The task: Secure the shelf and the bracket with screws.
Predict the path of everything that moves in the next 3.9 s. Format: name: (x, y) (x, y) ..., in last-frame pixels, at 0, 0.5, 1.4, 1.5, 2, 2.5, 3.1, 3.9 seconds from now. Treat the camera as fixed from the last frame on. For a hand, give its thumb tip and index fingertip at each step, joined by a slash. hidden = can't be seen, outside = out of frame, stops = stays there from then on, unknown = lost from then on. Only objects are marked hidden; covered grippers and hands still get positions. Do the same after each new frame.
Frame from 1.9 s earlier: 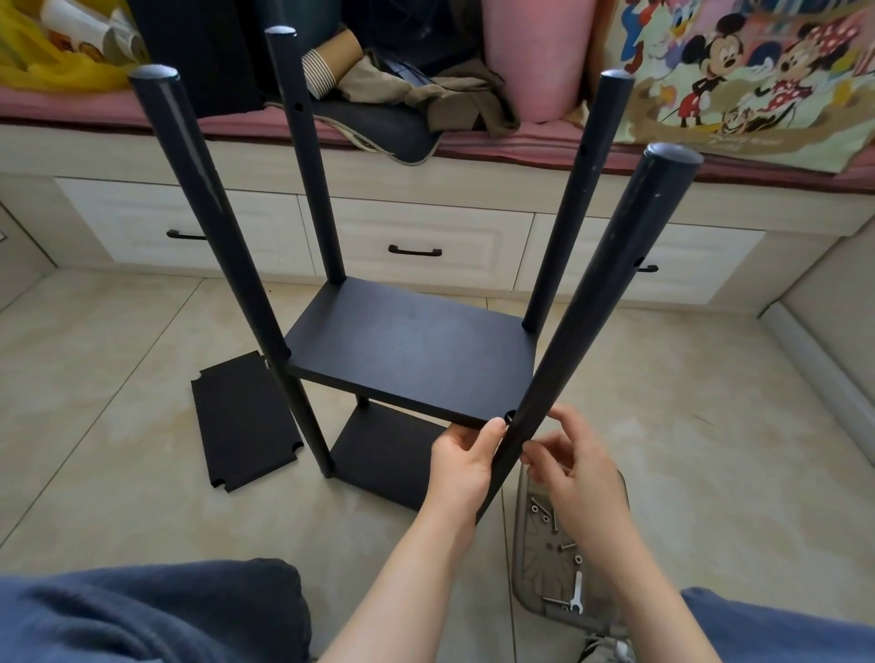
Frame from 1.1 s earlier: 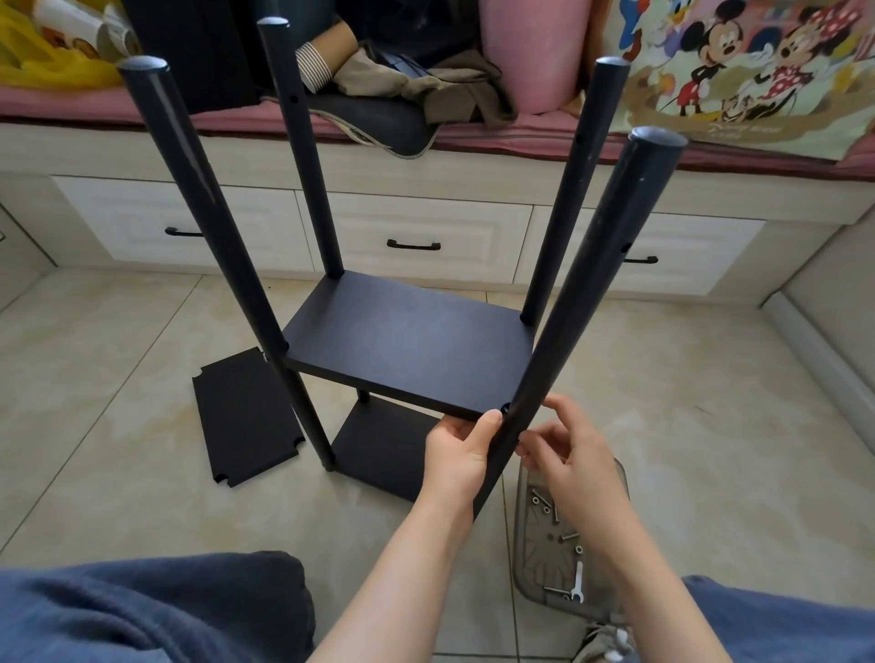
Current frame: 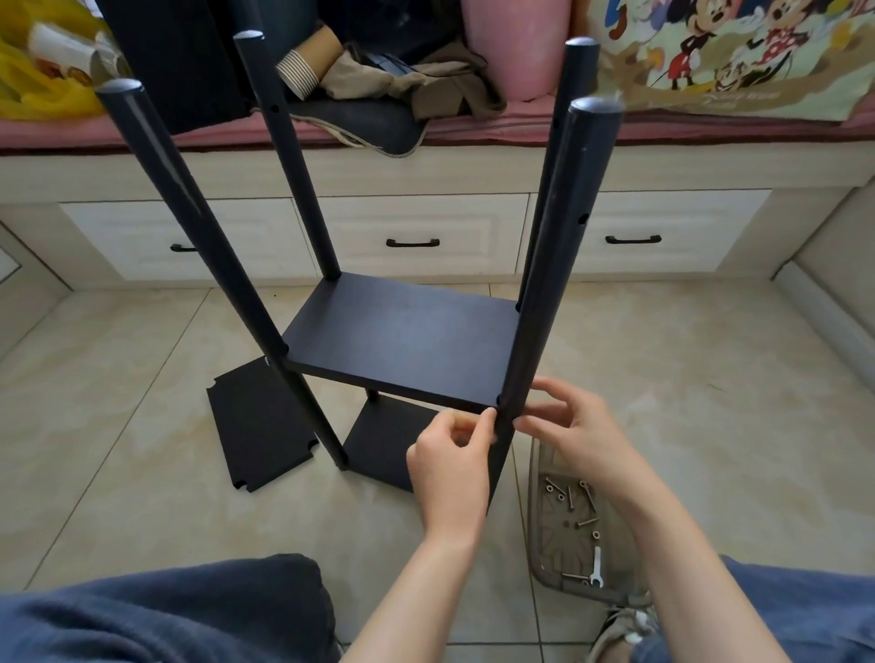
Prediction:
black metal shelf rack: (403, 339) (406, 338) (411, 338) (412, 337) (418, 336) (425, 339) (431, 339) (407, 330)
left hand: (492, 405)/(488, 429) (522, 432)/(505, 392) (510, 423)/(508, 374) (511, 421)/(506, 379) (511, 419)/(507, 381) (518, 421)/(507, 378) (522, 420)/(510, 376) (517, 397)/(500, 364)
right hand: (513, 421)/(506, 382) (514, 425)/(508, 386) (524, 380)/(509, 380) (541, 381)/(519, 385) (550, 535)/(545, 536) (557, 551)/(556, 542) (558, 540)/(559, 535) (501, 402)/(492, 407)

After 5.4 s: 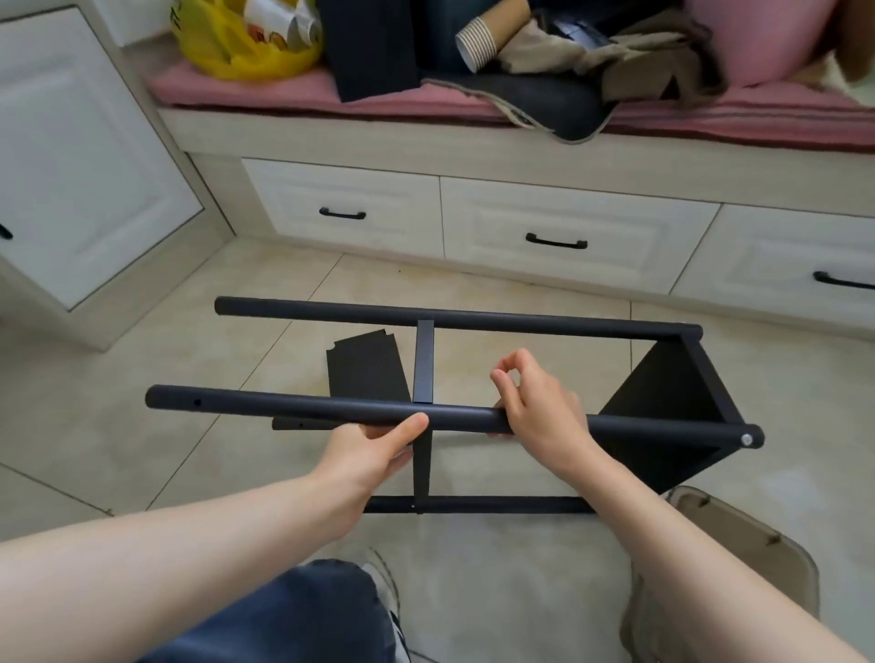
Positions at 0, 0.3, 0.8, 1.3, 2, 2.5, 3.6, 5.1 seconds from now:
black metal shelf rack: (437, 403) (426, 406) (422, 406) (420, 404) (408, 408) (402, 414) stops
silver screw: hidden hidden (410, 427) (409, 437) (398, 457) (388, 480) (391, 489) hidden
left hand: (423, 421)/(417, 420) (415, 423)/(408, 423) (421, 423)/(358, 406) (413, 446)/(407, 353) (399, 463)/(372, 451) (393, 491)/(366, 471) (400, 484)/(415, 419) (404, 485)/(412, 429)
right hand: (494, 370)/(497, 377) (483, 376)/(485, 381) (483, 383)/(486, 390) (472, 392)/(473, 401) (399, 322)/(402, 328) (396, 331)/(397, 338) (412, 427)/(410, 446) (402, 459)/(398, 462)

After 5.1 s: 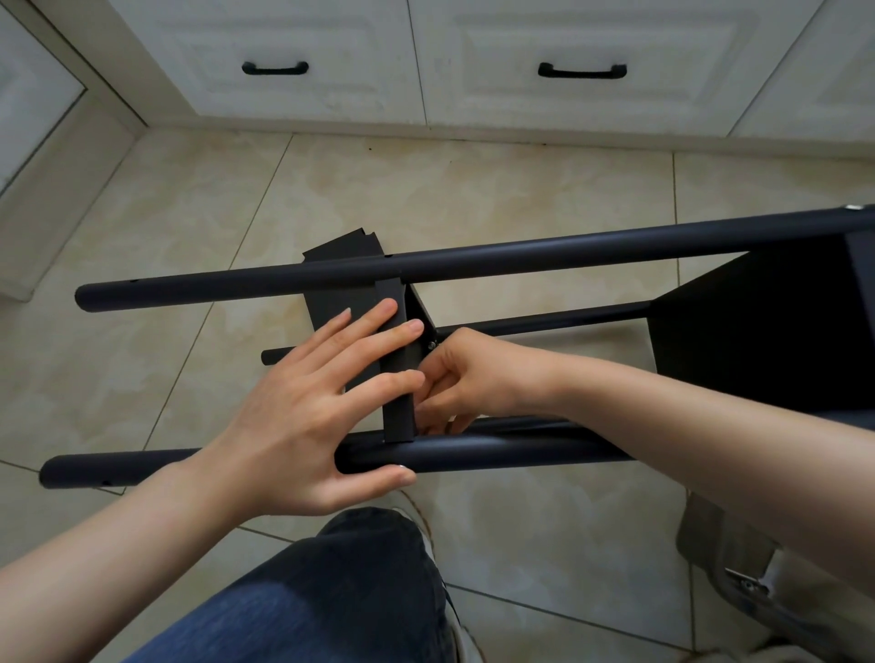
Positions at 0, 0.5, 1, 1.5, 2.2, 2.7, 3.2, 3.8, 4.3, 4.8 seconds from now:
right hand: (412, 414)/(407, 420) (409, 417)/(412, 416) (408, 417)/(400, 422) (402, 421)/(417, 435) (406, 424)/(419, 436) (406, 423)/(417, 433) (402, 425)/(422, 434) (399, 424)/(411, 437) (403, 423)/(413, 432) (404, 421)/(418, 433)

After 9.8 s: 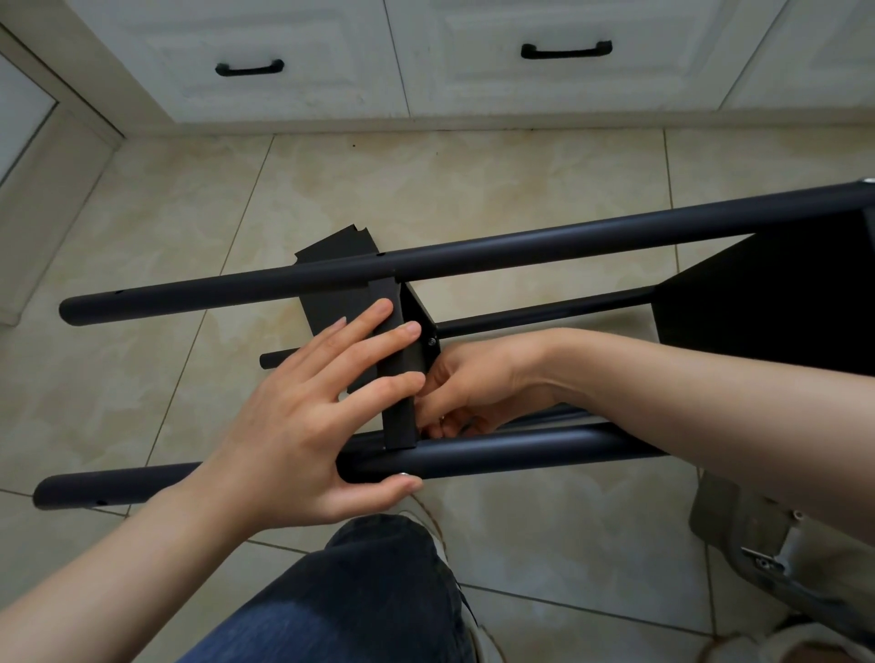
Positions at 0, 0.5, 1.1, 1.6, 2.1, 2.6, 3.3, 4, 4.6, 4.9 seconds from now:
black metal shelf rack: (407, 364) (407, 364) (406, 367) (400, 377) (405, 397) (409, 376) (427, 362) (419, 270) (556, 96) (647, 119)
left hand: (427, 469)/(419, 378) (423, 467)/(420, 375) (426, 474)/(422, 377) (457, 496)/(436, 421) (347, 450)/(352, 456) (351, 440)/(323, 423) (356, 402)/(312, 386) (326, 143)/(187, 96) outside unknown
right hand: (408, 428)/(419, 438) (411, 427)/(407, 445) (435, 420)/(447, 444) (465, 460)/(442, 435) (524, 441)/(477, 433) (552, 429)/(522, 430) (577, 391)/(550, 389) (631, 281)/(600, 283) outside outside

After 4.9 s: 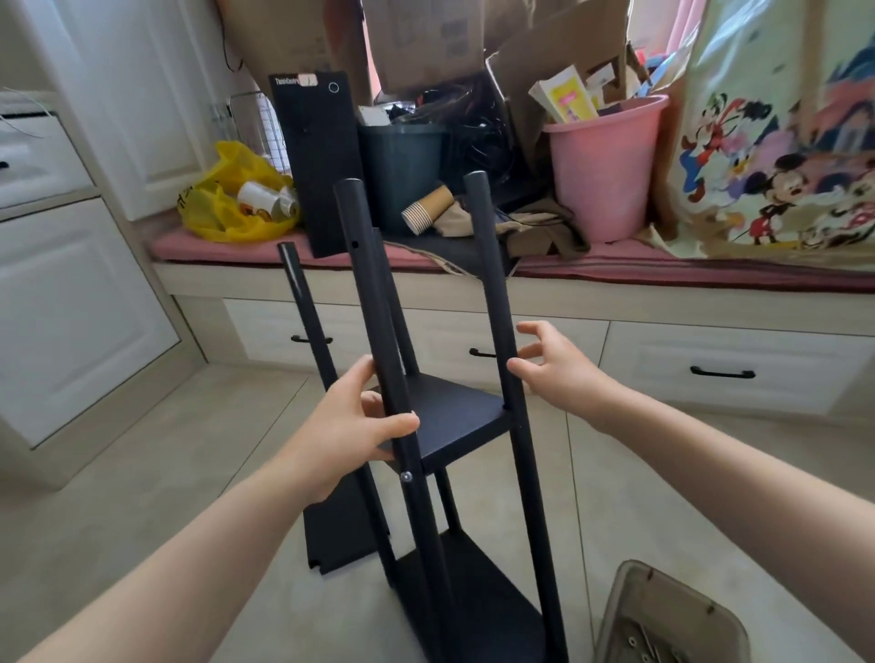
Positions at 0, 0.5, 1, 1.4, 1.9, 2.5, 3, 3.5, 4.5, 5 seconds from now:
black metal shelf rack: (440, 418) (460, 414) (479, 415) (476, 427) (479, 441) stops
translucent plastic hardware box: (670, 625) (670, 625) (670, 625) (670, 625) (670, 625) (670, 625) (670, 625) (670, 625) outside outside
left hand: (417, 421)/(411, 373) (414, 423)/(412, 382) (417, 433)/(416, 396) (407, 452)/(403, 419) (410, 476)/(399, 453) (526, 533)/(517, 455) (525, 542)/(508, 469) (526, 527)/(503, 470) (526, 520)/(502, 470) (531, 522)/(504, 471)
right hand: (509, 356)/(516, 323) (536, 387)/(532, 347) (545, 428)/(540, 380) (532, 440)/(527, 381) (541, 456)/(541, 406) (543, 452)/(538, 409) (535, 456)/(523, 406) (540, 462)/(537, 437) outside/(600, 655) outside/(534, 655)

